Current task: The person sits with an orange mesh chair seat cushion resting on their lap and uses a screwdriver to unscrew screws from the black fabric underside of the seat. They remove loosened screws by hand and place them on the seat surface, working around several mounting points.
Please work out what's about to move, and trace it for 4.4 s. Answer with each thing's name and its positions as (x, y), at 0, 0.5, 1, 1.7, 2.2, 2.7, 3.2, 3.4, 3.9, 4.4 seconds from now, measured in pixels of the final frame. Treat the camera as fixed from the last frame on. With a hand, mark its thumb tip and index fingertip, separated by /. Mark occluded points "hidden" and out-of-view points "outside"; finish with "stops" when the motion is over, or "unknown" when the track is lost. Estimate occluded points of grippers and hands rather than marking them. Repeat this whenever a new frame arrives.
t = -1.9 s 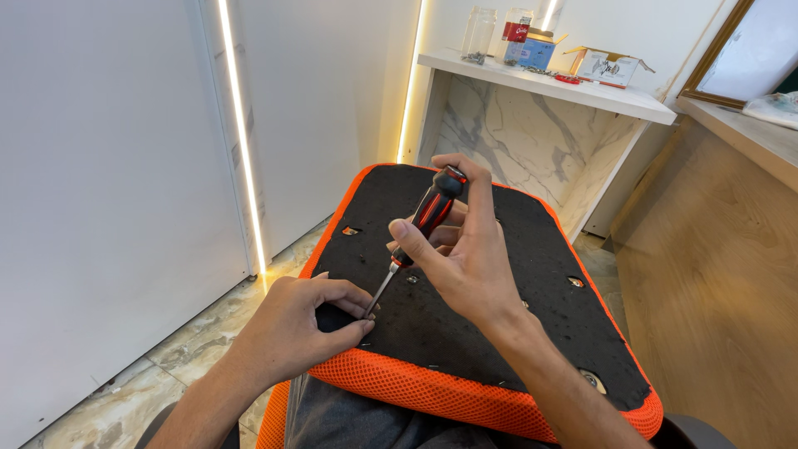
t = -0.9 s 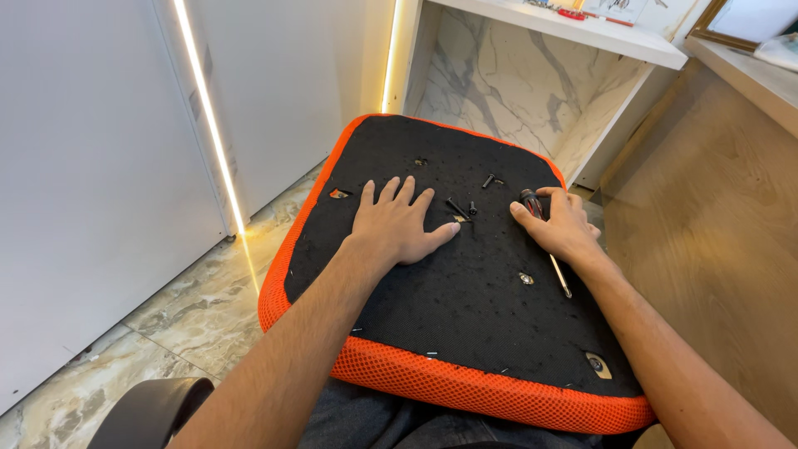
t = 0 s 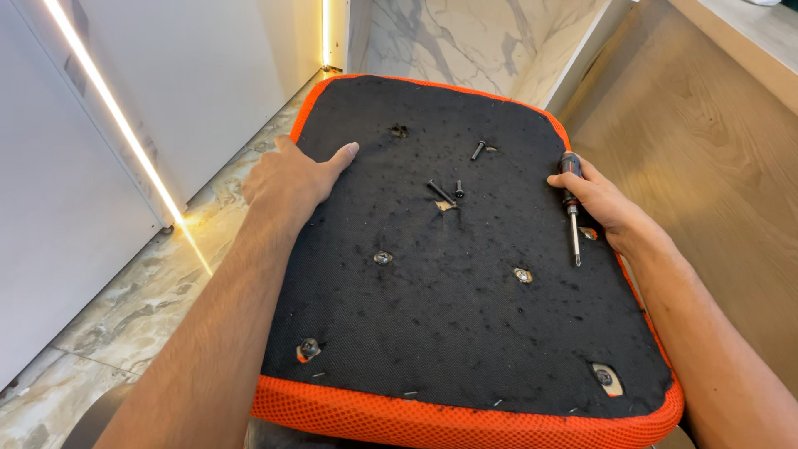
red and black screwdriver: (572, 202) (572, 205) (567, 201) (548, 182) (548, 187) (545, 185) (546, 184) (587, 181) (639, 192) (634, 188)
orange mesh seat cushion with black underside: (449, 247) (447, 254) (440, 259) (453, 283) stops
short black screw: (459, 190) (459, 190) (463, 186) (469, 181) (454, 180) (373, 173) (293, 166) (298, 167) (307, 168) (308, 167)
left hand: (355, 151)/(278, 144) (342, 155)/(281, 155) (466, 202)/(449, 184) (460, 186)/(455, 174) (460, 183)/(458, 176) (350, 157)/(333, 160) (300, 171)/(298, 154) (307, 170)/(302, 153) (314, 165)/(306, 156) (311, 165)/(308, 157)
right hand: (552, 180)/(555, 163) (551, 184)/(556, 172) (544, 180)/(578, 172) (531, 164)/(533, 170) (529, 165)/(530, 169) (527, 168)/(528, 168) (532, 168)/(531, 171) (597, 138)/(567, 148) (653, 183)/(636, 162) (649, 175)/(640, 171)

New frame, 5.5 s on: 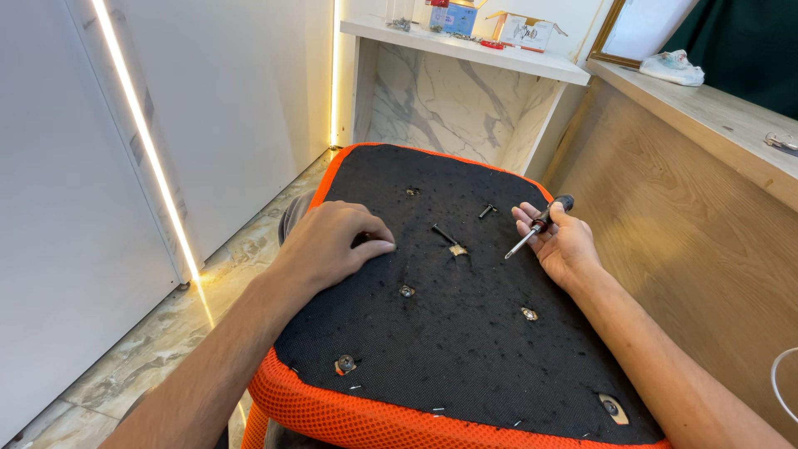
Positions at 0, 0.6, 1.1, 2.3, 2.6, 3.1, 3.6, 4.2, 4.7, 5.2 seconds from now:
red and black screwdriver: (541, 223) (538, 224) (537, 225) (519, 228) (522, 221) (376, 124) (393, 133) (386, 150) (370, 116) (362, 119)
long black screw: (444, 233) (443, 231) hidden (338, 213) (338, 214) (338, 221) (334, 218) (342, 217) (330, 211) (336, 210)
left hand: (390, 247)/(391, 241) (434, 228)/(422, 219) (321, 214)/(315, 207) (346, 216)/(340, 204) (346, 217)/(343, 204) (344, 217)/(342, 207) stops
right hand: (557, 202)/(546, 210) (554, 198)/(538, 207) (552, 199)/(537, 207) (524, 200)/(515, 203) (528, 191)/(526, 186) (361, 113)/(416, 49) (377, 118)/(450, 79) (371, 140)/(429, 96) (349, 111)/(410, 67) (341, 116)/(394, 70)

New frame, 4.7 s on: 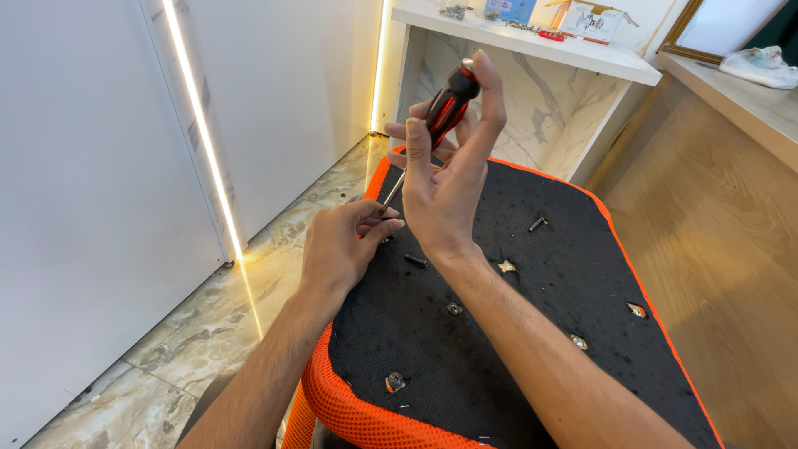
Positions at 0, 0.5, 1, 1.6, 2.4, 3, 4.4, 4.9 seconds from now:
red and black screwdriver: (434, 128) (426, 131) (438, 137) (477, 179) (422, 139) (397, 137) (413, 142) (406, 139)
long black screw: (382, 222) (387, 223) (391, 222) (388, 223) (384, 226) (381, 231) (376, 229) (381, 242)
left hand: (399, 224)/(390, 216) (397, 225)/(387, 218) (399, 224)/(388, 216) (395, 225)/(391, 221) (396, 227)/(387, 219) (393, 233)/(388, 219) (381, 242)/(369, 243) (404, 257)/(368, 218)
right hand: (412, 122)/(483, 78) (403, 127)/(467, 82) (413, 127)/(476, 69) (477, 167)/(550, 131) (412, 134)/(441, 47) (384, 145)/(415, 56) (400, 134)/(438, 45) (393, 144)/(425, 51)

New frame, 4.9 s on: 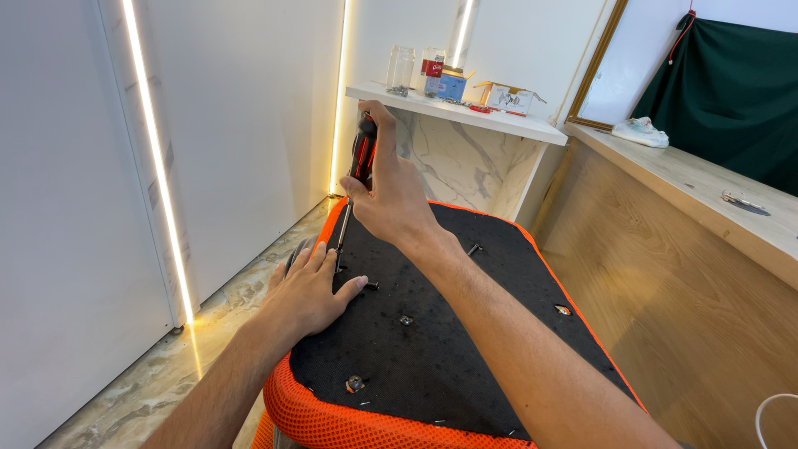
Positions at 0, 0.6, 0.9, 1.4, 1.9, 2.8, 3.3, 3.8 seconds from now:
left hand: (360, 281)/(328, 250) (356, 296)/(324, 272) (376, 326)/(346, 281) (384, 330)/(351, 285) stops
right hand: (346, 180)/(368, 107) (359, 182)/(375, 105) (355, 174)/(383, 104) (353, 172)/(372, 104) (349, 167)/(371, 99) (361, 167)/(382, 106) (352, 175)/(377, 108) (349, 168)/(377, 100)

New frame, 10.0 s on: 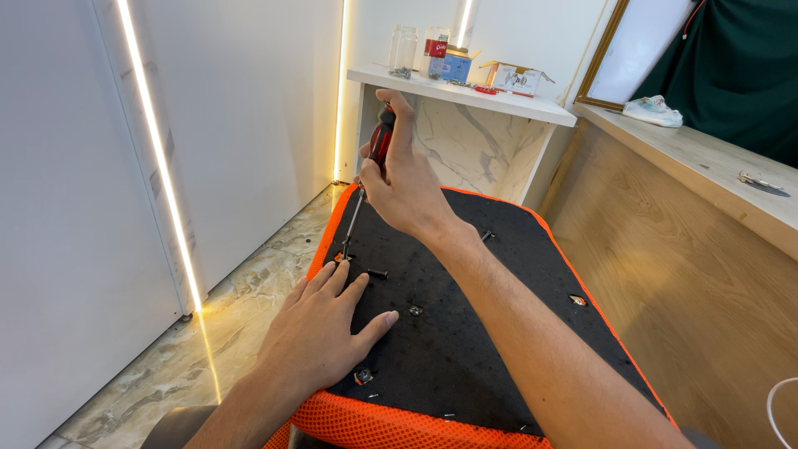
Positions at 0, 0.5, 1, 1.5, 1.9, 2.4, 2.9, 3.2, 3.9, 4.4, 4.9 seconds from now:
red and black screwdriver: (373, 166) (370, 166) (373, 173) (384, 181) (371, 177) stops
right hand: (366, 163)/(386, 94) (357, 160)/(380, 92) (362, 166)/(392, 107) (379, 174)/(402, 114) (365, 169)/(382, 105) (351, 176)/(374, 110) (350, 174)/(374, 104) (356, 174)/(376, 111) (355, 167)/(376, 110) (358, 167)/(381, 107) (358, 173)/(382, 117)

